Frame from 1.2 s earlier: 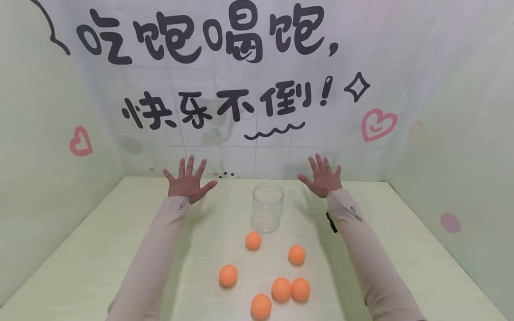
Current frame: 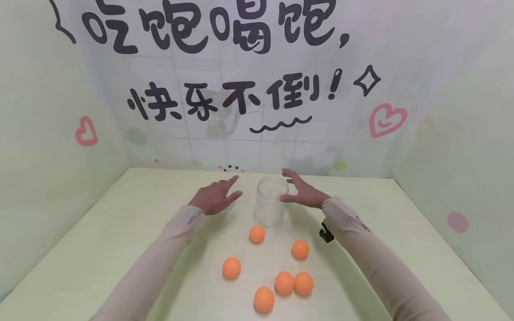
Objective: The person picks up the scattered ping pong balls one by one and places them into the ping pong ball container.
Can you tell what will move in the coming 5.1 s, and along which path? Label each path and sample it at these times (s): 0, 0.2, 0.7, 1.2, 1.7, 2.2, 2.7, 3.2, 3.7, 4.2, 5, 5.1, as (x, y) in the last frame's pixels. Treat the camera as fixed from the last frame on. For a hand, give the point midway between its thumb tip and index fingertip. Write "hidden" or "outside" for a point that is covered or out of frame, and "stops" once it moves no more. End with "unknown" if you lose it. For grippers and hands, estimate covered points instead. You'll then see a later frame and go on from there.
orange ping pong ball: (256, 235) (256, 235) (256, 235) (256, 235) (259, 235) (259, 234) (256, 226) (255, 220) (251, 207) (252, 185) (268, 178) (268, 180)
left hand: (232, 185) (236, 194) (244, 212) (253, 224) (258, 233) (254, 235) (252, 228) (251, 224) (248, 209) (251, 186) (268, 182) (268, 184)
right hand: (273, 183) (269, 190) stops

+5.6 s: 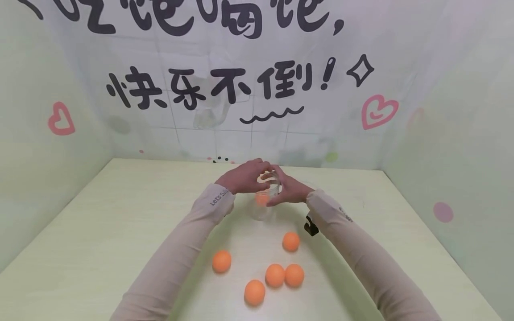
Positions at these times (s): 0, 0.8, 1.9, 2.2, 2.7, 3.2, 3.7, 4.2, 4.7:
left hand: (263, 180) (263, 180) (238, 190) (237, 211) (239, 237) (232, 253) (224, 264) (216, 264) (222, 259)

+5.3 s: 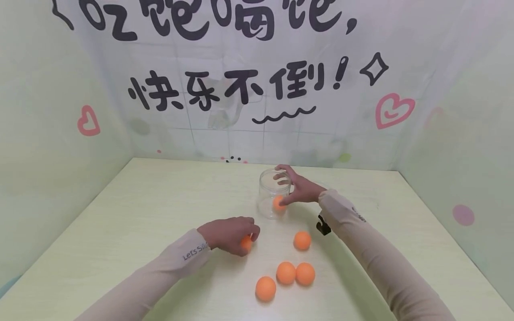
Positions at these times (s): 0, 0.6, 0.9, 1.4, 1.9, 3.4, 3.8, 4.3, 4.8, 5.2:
orange ping pong ball: (247, 243) (245, 217) (247, 206) (247, 177) (264, 171) (277, 178) (269, 198) stops
left hand: (239, 244) (239, 220) (242, 207) (244, 179) (261, 173) (276, 180) (279, 182) (279, 181) (273, 178) (261, 177)

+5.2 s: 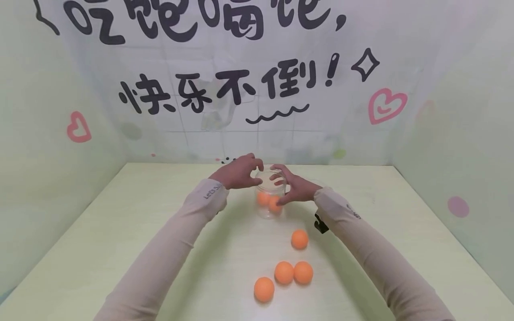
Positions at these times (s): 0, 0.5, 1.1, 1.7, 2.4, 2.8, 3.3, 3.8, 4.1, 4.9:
orange ping pong ball: (284, 273) (284, 273) (284, 273) (284, 273) (284, 273) (284, 273) (284, 274) (293, 292) (266, 288) (266, 288)
orange ping pong ball: (303, 272) (303, 272) (303, 272) (303, 272) (303, 272) (303, 272) (303, 272) (316, 283) (324, 292) (324, 292)
left hand: (255, 177) (244, 180) (239, 193) (240, 208) (255, 240) (260, 249) (267, 274) (264, 287) (263, 288) (261, 290)

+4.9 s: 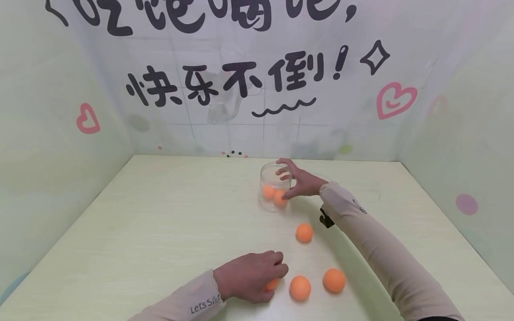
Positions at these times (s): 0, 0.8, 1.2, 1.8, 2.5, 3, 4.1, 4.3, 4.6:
orange ping pong ball: (271, 284) (265, 259) (254, 235) (243, 221) (240, 213) (240, 200) (253, 172) (258, 168) (270, 168)
left hand: (265, 282) (261, 260) (251, 238) (241, 223) (238, 215) (239, 202) (251, 173) (255, 169) (267, 169)

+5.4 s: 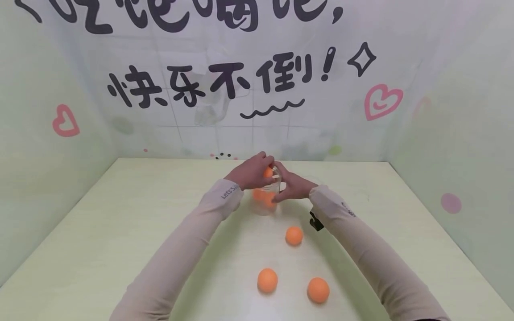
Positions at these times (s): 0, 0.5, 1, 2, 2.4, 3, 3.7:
orange ping pong ball: (268, 172) (269, 174) (262, 199) stops
left hand: (266, 176) (266, 176) (266, 177) (264, 176) (249, 170) (241, 181) (250, 186)

